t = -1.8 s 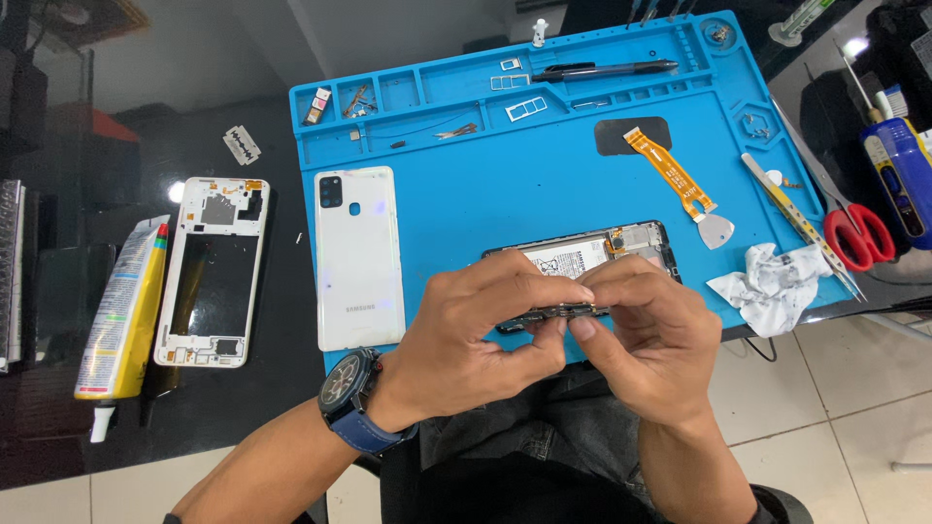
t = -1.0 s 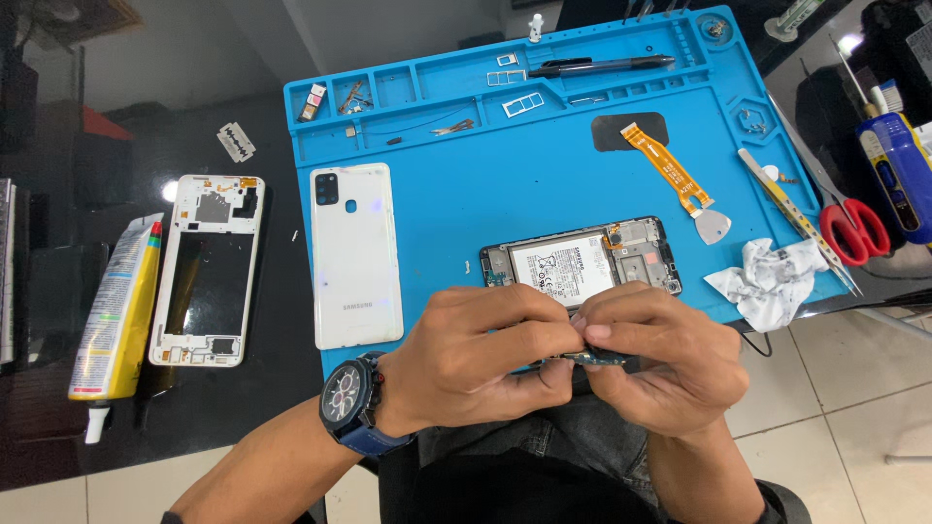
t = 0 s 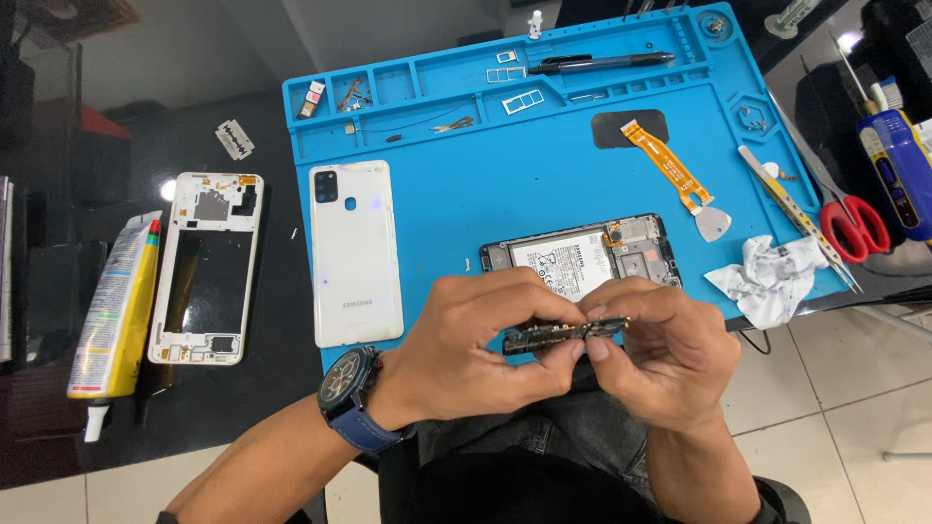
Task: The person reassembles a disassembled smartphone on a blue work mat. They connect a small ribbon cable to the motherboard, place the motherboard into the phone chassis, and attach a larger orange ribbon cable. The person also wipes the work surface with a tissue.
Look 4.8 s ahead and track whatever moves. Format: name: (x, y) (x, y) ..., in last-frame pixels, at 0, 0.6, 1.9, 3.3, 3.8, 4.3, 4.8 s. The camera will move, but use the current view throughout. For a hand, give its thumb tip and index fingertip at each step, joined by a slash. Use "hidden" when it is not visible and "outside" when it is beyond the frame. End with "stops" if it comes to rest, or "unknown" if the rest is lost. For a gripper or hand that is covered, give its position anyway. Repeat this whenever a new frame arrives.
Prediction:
green phone motherboard: (565, 335) (554, 300) (552, 311) stops
left hand: (580, 339)/(580, 325) (567, 318)/(568, 298) (580, 317)/(573, 309) (580, 327)/(573, 319) (581, 329)/(575, 324) (579, 323)/(564, 317) (583, 329)/(572, 321)
right hand: (593, 337)/(605, 313) (584, 311)/(596, 283) (602, 298)/(596, 268) (602, 317)/(609, 282) (601, 314)/(608, 294) (607, 326)/(608, 290) (600, 320)/(601, 308)

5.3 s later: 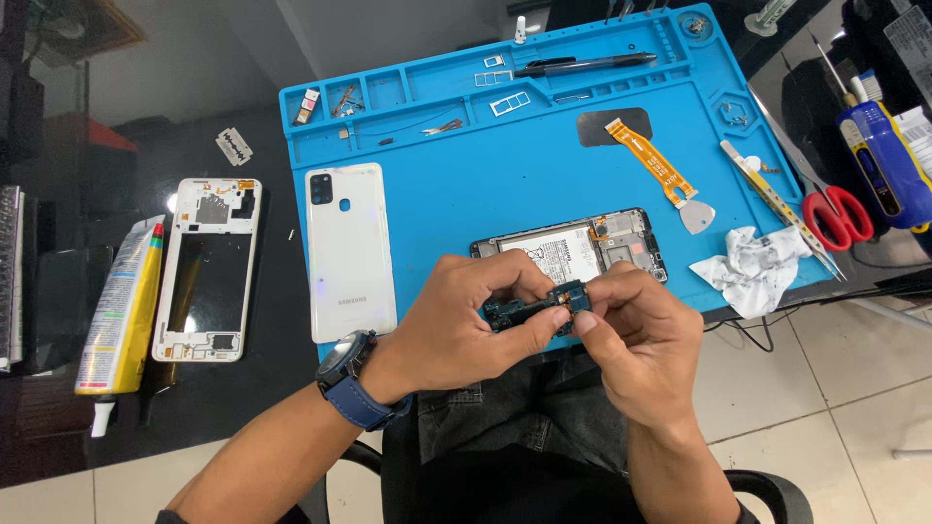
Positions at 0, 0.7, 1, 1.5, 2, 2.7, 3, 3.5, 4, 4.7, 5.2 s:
green phone motherboard: (537, 309) (624, 233) (631, 233) (639, 233) (633, 236) (639, 239) (662, 246) (660, 262) (660, 261) (672, 308) (672, 298)
left hand: (564, 315)/(547, 312) (562, 303)/(561, 253) (555, 322)/(546, 295) (544, 359)/(532, 335) (536, 359)/(526, 329) (538, 355)/(524, 321) (535, 361)/(529, 320) (539, 357)/(524, 320) (537, 359)/(524, 321) (641, 350)/(618, 313) (667, 340)/(682, 327)
right hand: (582, 310)/(586, 298) (672, 241)/(679, 209) (680, 239)/(685, 212) (687, 241)/(694, 235) (680, 235)/(690, 239) (684, 244)/(694, 240) (709, 253)/(735, 224) (692, 265)/(702, 228) (663, 276)/(707, 230) (679, 312)/(710, 263) (681, 298)/(687, 290)

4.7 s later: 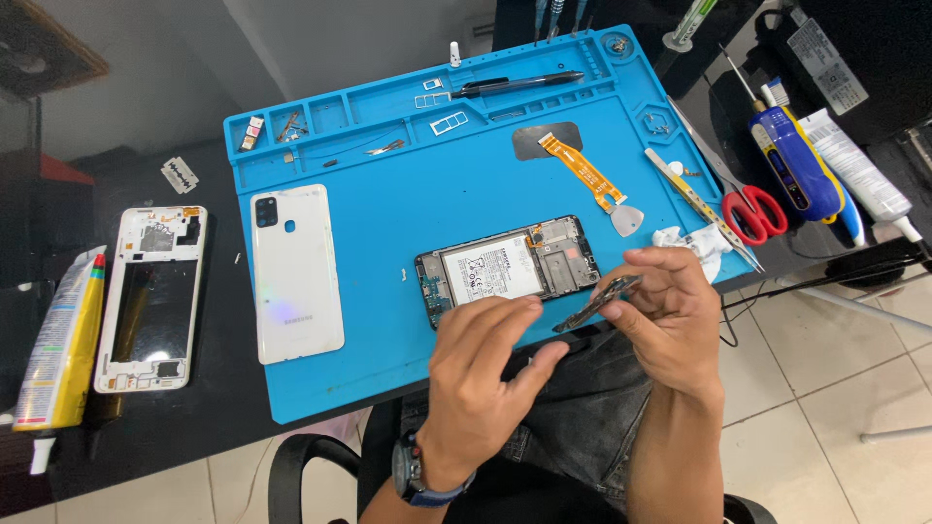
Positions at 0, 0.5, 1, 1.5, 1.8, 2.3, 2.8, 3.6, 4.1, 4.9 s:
green phone motherboard: (599, 303) (594, 293) (585, 251) (567, 251) stops
left hand: (564, 343)/(539, 309) (583, 331)/(592, 317) (583, 314)/(571, 305) (557, 324)/(528, 295) (557, 326)/(531, 296) (561, 332)/(533, 298) (571, 341)/(550, 287) (585, 362)/(561, 287) (586, 363)/(564, 281) (590, 364)/(562, 277)
right hand: (605, 306)/(629, 258) (610, 293)/(615, 285) (605, 255)/(606, 251) (593, 247)/(587, 250) (594, 245)/(587, 248) (590, 242)/(587, 240) (585, 246)/(586, 242) (589, 234)/(588, 206) (583, 209)/(575, 199) (577, 220)/(577, 210)

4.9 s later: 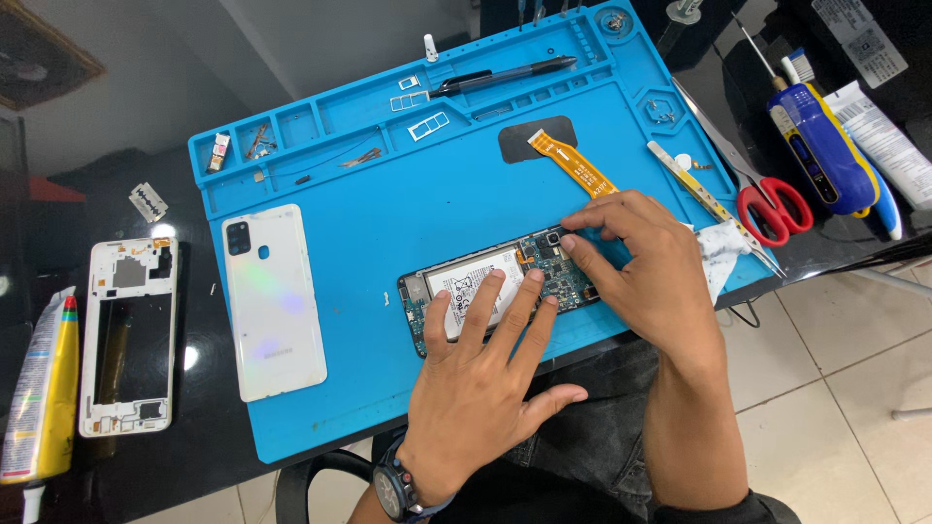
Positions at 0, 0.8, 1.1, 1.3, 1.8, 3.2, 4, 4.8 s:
left hand: (584, 395)/(551, 301) (585, 396)/(548, 300) (595, 380)/(551, 303) (595, 372)/(550, 304) (591, 344)/(523, 259) (589, 348)/(526, 263) (609, 393)/(525, 264) (617, 409)/(533, 268)
right hand: (565, 237)/(565, 224) (603, 287)/(577, 241) (603, 286)/(574, 237) (595, 284)/(568, 238) (590, 270)/(568, 239) (543, 258)/(563, 220) (563, 248)/(586, 206) (616, 242)/(628, 224)

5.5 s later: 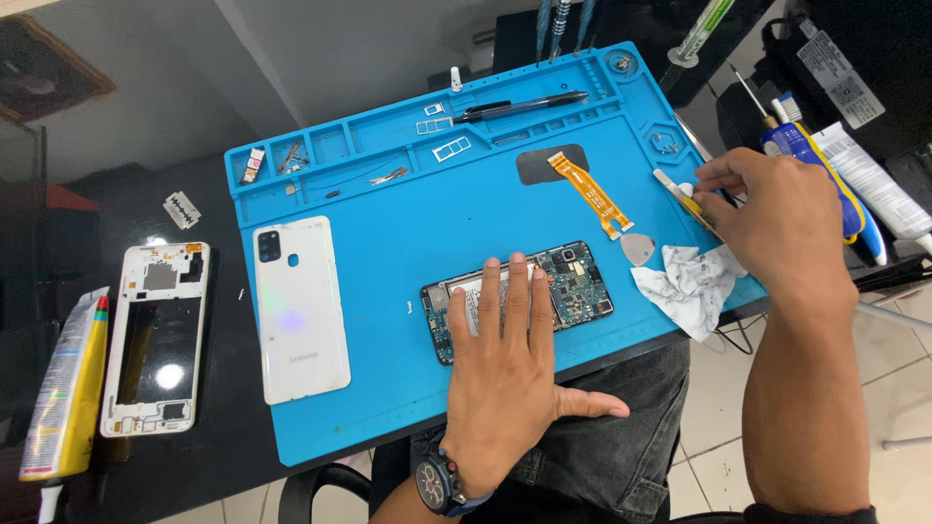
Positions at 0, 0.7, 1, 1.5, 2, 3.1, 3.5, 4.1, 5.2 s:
crumpled white tissue: (687, 287) (687, 287) (687, 287) (687, 287) (687, 287) (687, 287) (701, 309) (695, 309) (710, 306)
small white disc with metal pin: (686, 189) (630, 240) (642, 236) (652, 236) (650, 239) hidden hidden hidden hidden
drawer with silver metal edge: hidden hidden hidden hidden hidden hidden (849, 304) (849, 304) (836, 286)
left hand: (628, 409)/(538, 271) (629, 413)/(551, 286) (628, 413)/(561, 287) (629, 413)/(559, 294) (627, 422)/(575, 308) (689, 419)/(683, 364) (722, 333)/(714, 362) (725, 350)/(703, 358) (718, 353)/(710, 352)
right hand: (707, 196)/(705, 182) (631, 242)/(623, 234) (642, 238)/(636, 229) (648, 238)/(647, 229) (646, 241)/(644, 232) (730, 408)/(743, 411) (734, 424)/(763, 404) (724, 330)/(703, 322) (774, 316)/(685, 302)

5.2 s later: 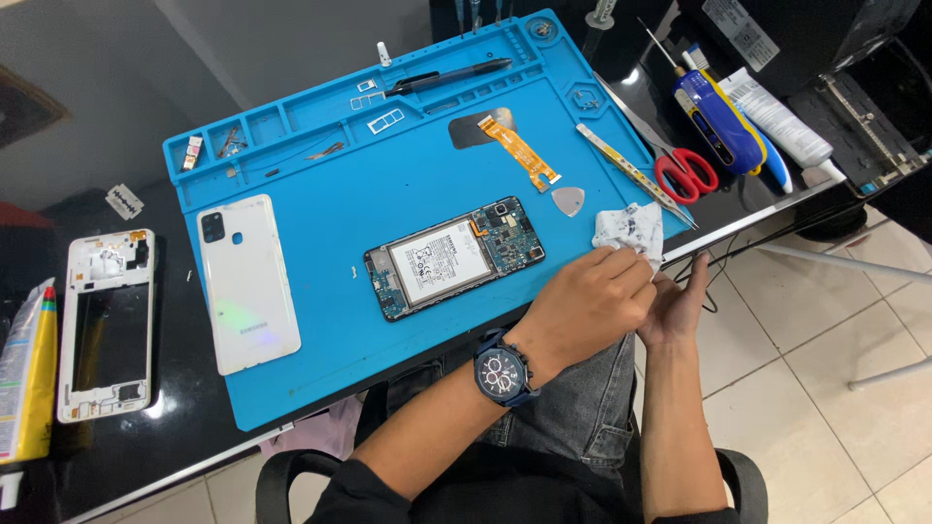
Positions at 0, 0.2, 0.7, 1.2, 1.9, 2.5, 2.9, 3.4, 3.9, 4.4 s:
crumpled white tissue: (629, 234) (633, 233) (630, 223) (582, 190) (353, 213) (354, 183) (363, 168) (355, 167) stops
small white disc with metal pin: hidden hidden hidden hidden hidden hidden (791, 358) (775, 308) (545, 210) (550, 200)
drawer with silver metal edge: (757, 215) (761, 215) (812, 269) (793, 258) stops
left hand: (650, 283)/(644, 284) (646, 278)/(643, 277) (644, 260)/(642, 253) (644, 263)/(616, 211) (396, 213)/(340, 183) (382, 222)/(377, 195) (348, 196)/(352, 175) (426, 303)/(406, 237) (435, 318)/(425, 246) (434, 311)/(437, 245)
right hand: (713, 255)/(635, 254) (715, 273)/(641, 265) (720, 334)/(681, 335) (718, 365)/(715, 348) (716, 348)/(716, 336) (776, 349)/(762, 335) (777, 358)/(794, 345) (765, 296)/(764, 295) (540, 222)/(541, 208) (554, 205)/(553, 192)

